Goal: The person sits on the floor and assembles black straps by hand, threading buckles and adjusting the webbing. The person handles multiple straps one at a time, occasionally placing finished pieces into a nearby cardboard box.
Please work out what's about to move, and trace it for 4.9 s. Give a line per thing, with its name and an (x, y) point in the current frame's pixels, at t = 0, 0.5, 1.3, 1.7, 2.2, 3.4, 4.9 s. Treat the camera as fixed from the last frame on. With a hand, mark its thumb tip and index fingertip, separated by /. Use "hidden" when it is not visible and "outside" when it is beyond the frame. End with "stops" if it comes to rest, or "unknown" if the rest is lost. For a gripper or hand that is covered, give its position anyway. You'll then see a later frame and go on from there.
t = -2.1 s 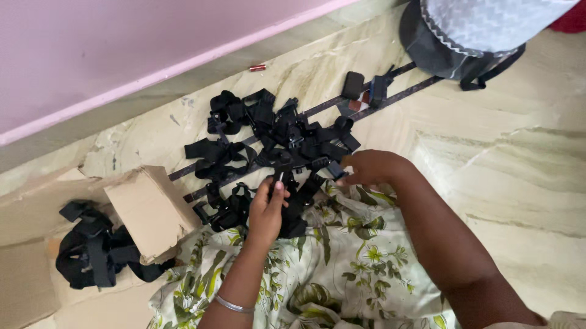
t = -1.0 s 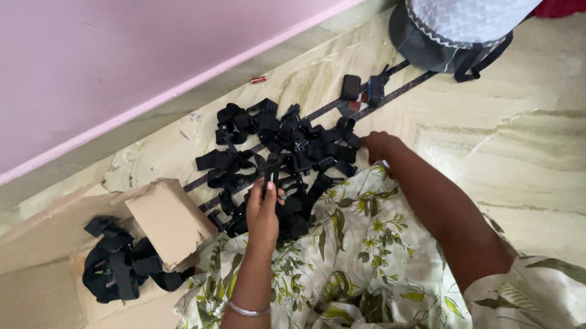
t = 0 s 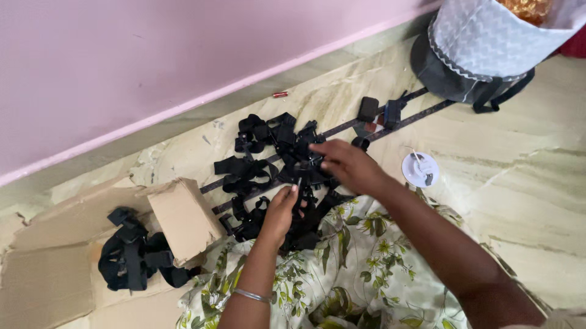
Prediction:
left hand: (294, 187)/(303, 195) (309, 197)/(311, 203) (318, 208)/(306, 198) (311, 200)/(306, 200) (313, 202)/(307, 204) (306, 199)/(300, 208) (297, 194)/(302, 197)
right hand: (330, 166)/(319, 147) (323, 184)/(313, 175) (325, 180)/(318, 173) (324, 174)/(323, 168) (323, 175)/(334, 176) (320, 189)/(315, 176) (316, 180)/(325, 180)

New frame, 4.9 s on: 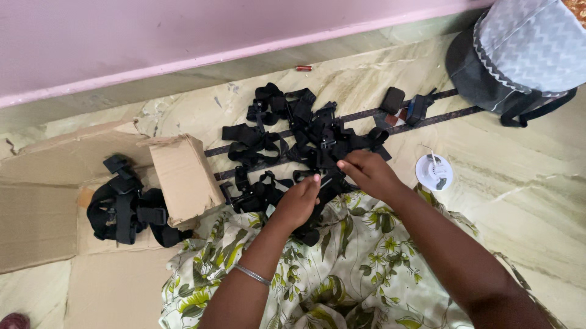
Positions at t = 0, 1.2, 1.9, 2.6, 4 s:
right hand: (340, 166)/(348, 168) (346, 173)/(340, 150) (349, 170)/(340, 158) (331, 194)/(321, 164) (343, 175)/(335, 158)

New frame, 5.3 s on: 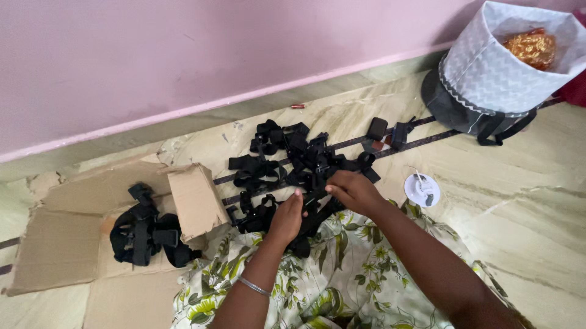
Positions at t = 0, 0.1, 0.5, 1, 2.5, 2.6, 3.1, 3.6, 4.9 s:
black head strap with plastic mount: (311, 207) (311, 208) (309, 210) (310, 210) (308, 223) (318, 229) (346, 219) (377, 218) (346, 186)
left hand: (298, 190)/(306, 204) (296, 190)/(304, 203) (296, 191)/(303, 197) (297, 191)/(298, 193) (302, 213)/(294, 207) (308, 232)/(298, 226) (336, 269)/(318, 249) (329, 261)/(318, 238) (335, 238)/(329, 233)
right hand: (326, 189)/(326, 183) (328, 191)/(324, 181) (324, 191)/(325, 185) (325, 193)/(321, 183) (319, 209)/(318, 196) (328, 202)/(328, 189) (369, 197)/(377, 186) (406, 182)/(413, 178) (368, 148)/(371, 146)

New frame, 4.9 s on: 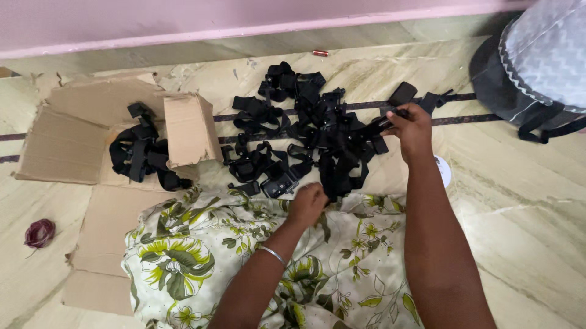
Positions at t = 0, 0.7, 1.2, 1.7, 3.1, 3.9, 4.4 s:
black head strap with plastic mount: (353, 149) (374, 130) (369, 129) (357, 154) (287, 192) stops
left hand: (327, 199)/(323, 193) (313, 196)/(312, 190) (329, 192)/(331, 184) (335, 106)/(329, 93) (292, 165)/(306, 193) stops
right hand: (389, 112)/(394, 111) (426, 89)/(432, 88) (427, 102)/(434, 101) (367, 148)/(377, 140) (317, 165)/(314, 153) (320, 162)/(314, 146) (317, 165)/(314, 140)

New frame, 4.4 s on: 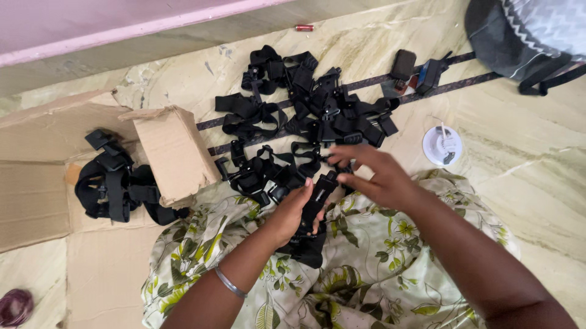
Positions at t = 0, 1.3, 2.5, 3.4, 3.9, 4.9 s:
black head strap with plastic mount: (312, 212) (310, 210) (307, 219) (302, 216) (301, 215) (299, 206)
left hand: (307, 178)/(326, 204) (307, 181)/(319, 201) (313, 187)/(322, 194) (308, 183)/(319, 193) (314, 184)/(316, 197) (315, 183)/(311, 186)
right hand: (342, 178)/(332, 150) (340, 187)/(330, 163) (349, 191)/(340, 179) (339, 193)/(335, 183) (333, 191)/(328, 178) (327, 195)/(316, 168)

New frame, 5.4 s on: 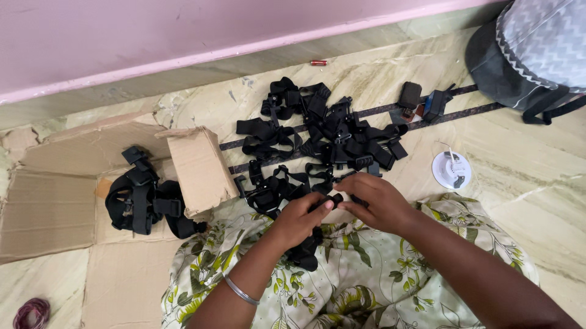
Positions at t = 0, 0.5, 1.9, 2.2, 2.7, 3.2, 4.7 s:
left hand: (331, 204)/(330, 209) (331, 205)/(328, 208) (333, 211)/(331, 205) (329, 209)/(328, 203) (330, 207)/(322, 194) (329, 207)/(327, 202) (333, 210)/(326, 199)
right hand: (342, 208)/(342, 194) (346, 206)/(335, 195) (340, 203)/(344, 194) (341, 202)/(337, 188) (343, 200)/(335, 172) (340, 200)/(331, 176) (342, 199)/(338, 183)

